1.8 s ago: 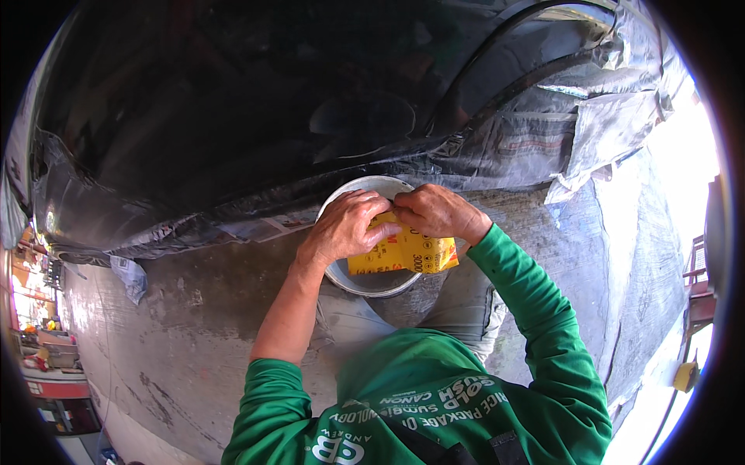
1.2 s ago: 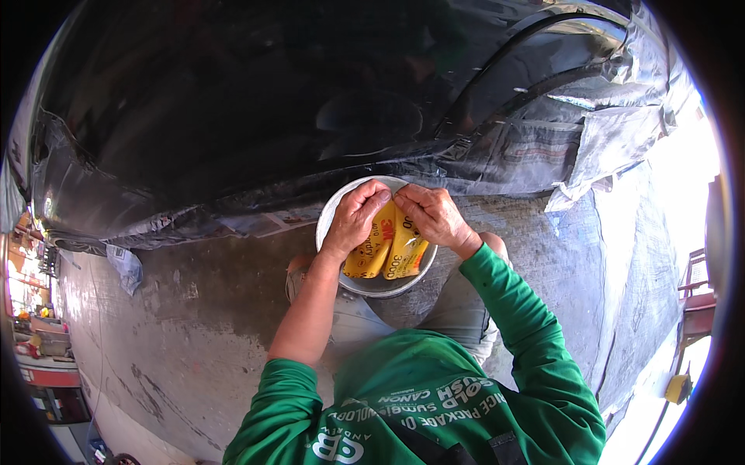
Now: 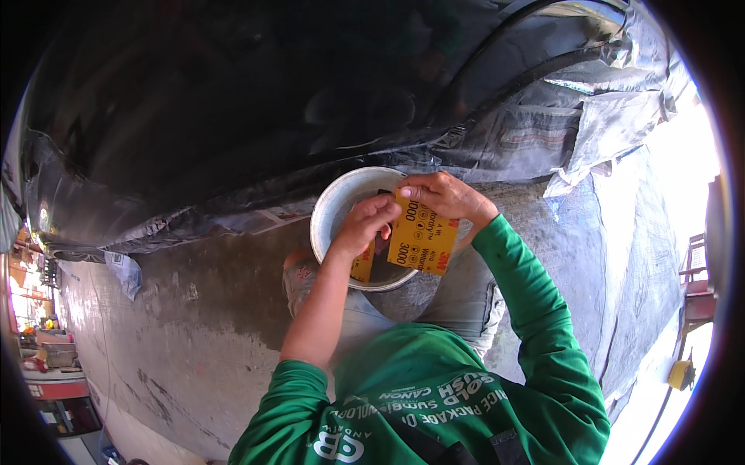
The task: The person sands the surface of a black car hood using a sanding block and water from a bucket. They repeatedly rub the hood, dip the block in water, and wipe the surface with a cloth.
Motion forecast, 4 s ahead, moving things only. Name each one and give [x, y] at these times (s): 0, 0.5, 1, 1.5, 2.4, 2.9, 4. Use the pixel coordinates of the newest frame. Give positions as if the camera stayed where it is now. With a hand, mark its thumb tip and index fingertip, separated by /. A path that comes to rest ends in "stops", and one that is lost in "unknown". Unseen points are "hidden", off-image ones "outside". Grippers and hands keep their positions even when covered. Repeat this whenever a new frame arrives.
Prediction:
yellow-backed sandpaper piece: [423, 236] [401, 174] [399, 176] [397, 174] [400, 176] [395, 172] [381, 196]
left hand: [393, 207]/[400, 205] [375, 188]/[372, 184] [352, 177]/[364, 176] [321, 168]/[367, 173] [330, 166]/[367, 174] [385, 173]/[368, 175] [362, 188]/[368, 186]
right hand: [405, 187]/[398, 181] [428, 173]/[421, 171] [439, 159]/[430, 166] [463, 145]/[424, 166] [427, 160]/[414, 160] [413, 179]/[421, 168] [392, 210]/[392, 207]

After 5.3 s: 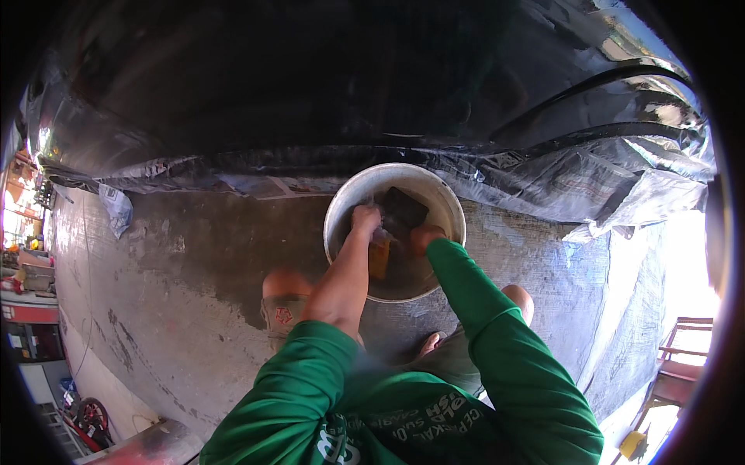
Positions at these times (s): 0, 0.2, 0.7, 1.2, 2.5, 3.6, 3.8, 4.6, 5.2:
yellow-backed sandpaper piece: [380, 230] [378, 229] [371, 225] [361, 220] hidden hidden hidden hidden hidden
left hand: [375, 212]/[377, 212] [387, 222]/[382, 218] [396, 244]/[397, 240] [369, 227]/[364, 194] unknown
right hand: [413, 250]/[417, 246] [417, 252]/[419, 248] [390, 227]/[392, 235] [390, 227]/[389, 230] unknown

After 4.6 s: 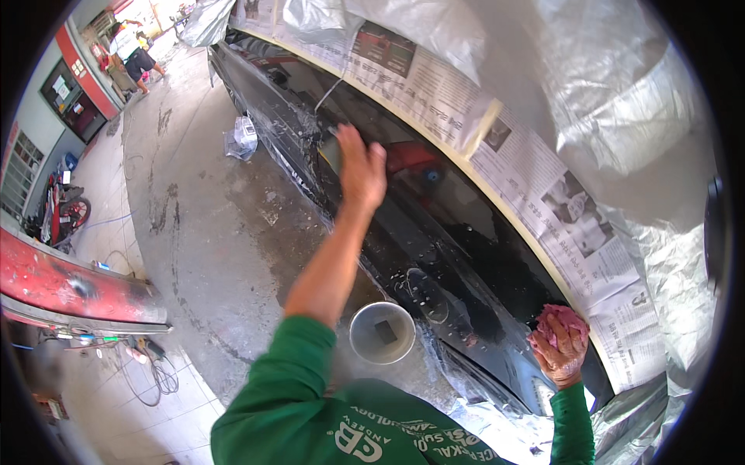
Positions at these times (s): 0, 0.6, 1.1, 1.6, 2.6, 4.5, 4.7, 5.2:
yellow-backed sandpaper piece: [333, 151] [376, 172] [317, 115] [308, 111] [314, 112] [416, 212] [517, 318] [547, 337]
pink cloth: [559, 329] [557, 325] [557, 322] [555, 322] [556, 320] [596, 381] stops
left hand: [379, 146]/[349, 128] [449, 191]/[420, 153] [371, 101]/[337, 89] [350, 99]/[331, 82] [368, 92]/[334, 86] [477, 219]/[446, 177] [557, 335]/[546, 295] [574, 351]/[572, 314]
right hand: [534, 343]/[535, 335] [533, 341]/[534, 331] [531, 336]/[533, 328] [530, 334]/[531, 326] [532, 338]/[537, 323] [575, 389]/[584, 380] [571, 379]/[581, 372] [574, 383]/[582, 375]

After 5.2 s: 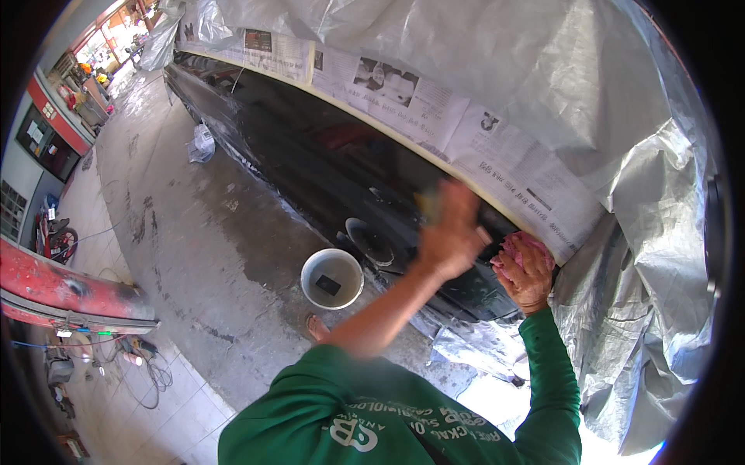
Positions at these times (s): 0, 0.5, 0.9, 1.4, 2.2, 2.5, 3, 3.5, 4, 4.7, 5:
yellow-backed sandpaper piece: [431, 207] [388, 189] [332, 164] [334, 167] [339, 159] [378, 184] [320, 139] [282, 143] [285, 147] [259, 129] [284, 157]
pink cloth: [523, 255] [518, 255] [517, 253] [518, 254] [492, 235] [370, 159] [414, 174] [408, 168] [406, 168] stops
left hand: [475, 221]/[452, 181] [443, 192]/[409, 161] [386, 156]/[353, 139] [389, 155]/[354, 138] [405, 170]/[388, 142] [410, 198]/[408, 169] [351, 143]/[329, 115] [307, 118]/[282, 115] [304, 123]/[277, 125] [266, 109]/[262, 113] [295, 133]/[279, 134]
right hand: [501, 267]/[505, 254] [498, 266]/[500, 252] [497, 265]/[500, 251] [498, 264]/[499, 250] [485, 232]/[482, 227] [372, 164]/[363, 152] [401, 200]/[395, 180] [395, 192]/[388, 173] [392, 191]/[390, 174] [389, 188]/[386, 171] [387, 186]/[386, 170]

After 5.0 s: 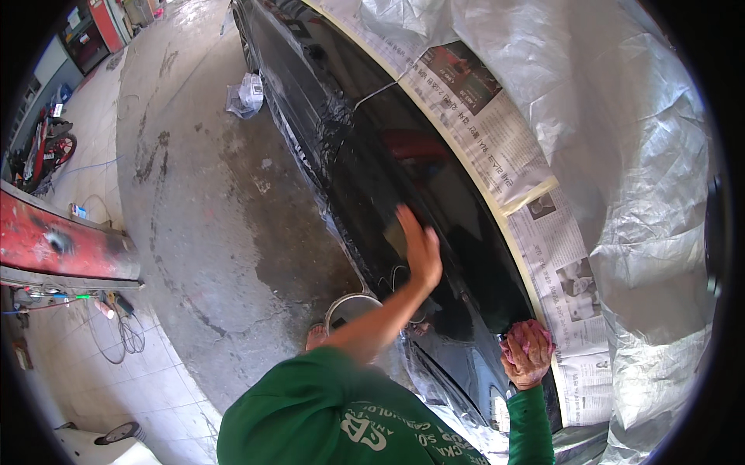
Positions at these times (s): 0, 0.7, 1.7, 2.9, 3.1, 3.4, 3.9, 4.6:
yellow-backed sandpaper piece: [397, 237] [384, 217] [384, 156] [522, 401] [529, 388] [519, 414] [526, 419] [528, 407]
pink cloth: [527, 342] [526, 347] [527, 343] [553, 428] [567, 435] [542, 440] [577, 438] [573, 439]
left hand: [426, 218]/[399, 198] [419, 210]/[395, 189] [440, 176]/[420, 140] [530, 414]/[543, 392] [534, 408]/[549, 388] [524, 428]/[542, 412] [540, 424]/[546, 405] [553, 406]/[550, 391]
right hand: [504, 353]/[510, 337] [504, 357]/[511, 340] [504, 352]/[509, 337] [548, 429]/[560, 419] [559, 434]/[564, 428] [544, 437]/[549, 439] [569, 438]/[573, 438] [567, 439]/[572, 440]

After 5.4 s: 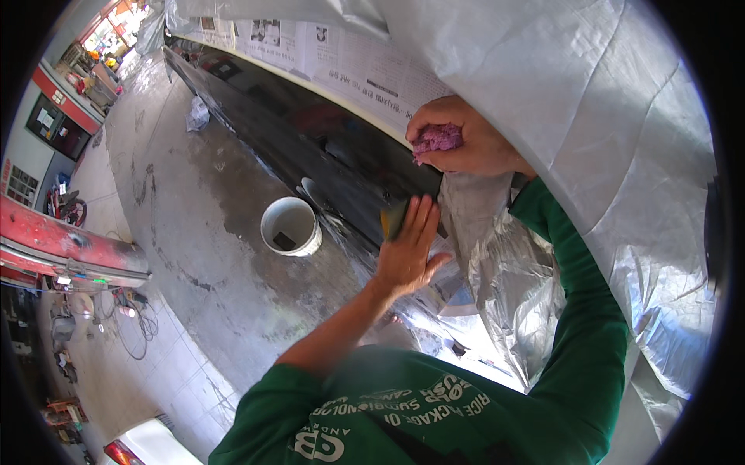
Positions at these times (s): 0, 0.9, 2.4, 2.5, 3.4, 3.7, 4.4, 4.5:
yellow-backed sandpaper piece: [395, 220] [307, 136] [354, 207] [342, 201] [345, 217] [373, 245] [408, 241] [410, 241]
pink cloth: [436, 141] [437, 146] [427, 214] [423, 210] [328, 115] [335, 113] [332, 128] [336, 148]
left hand: [450, 249]/[434, 202] [378, 136]/[343, 109] [390, 193]/[363, 180] [368, 178]/[344, 168] [371, 199]/[346, 191] [400, 226]/[373, 218] [445, 231]/[415, 210] [444, 228]/[413, 207]
right hand: [427, 163]/[417, 140] [431, 162]/[423, 143] [422, 214]/[418, 210] [421, 214]/[418, 209] [324, 127]/[309, 121] [334, 127]/[316, 121] [333, 135]/[331, 136] [340, 150]/[337, 148]

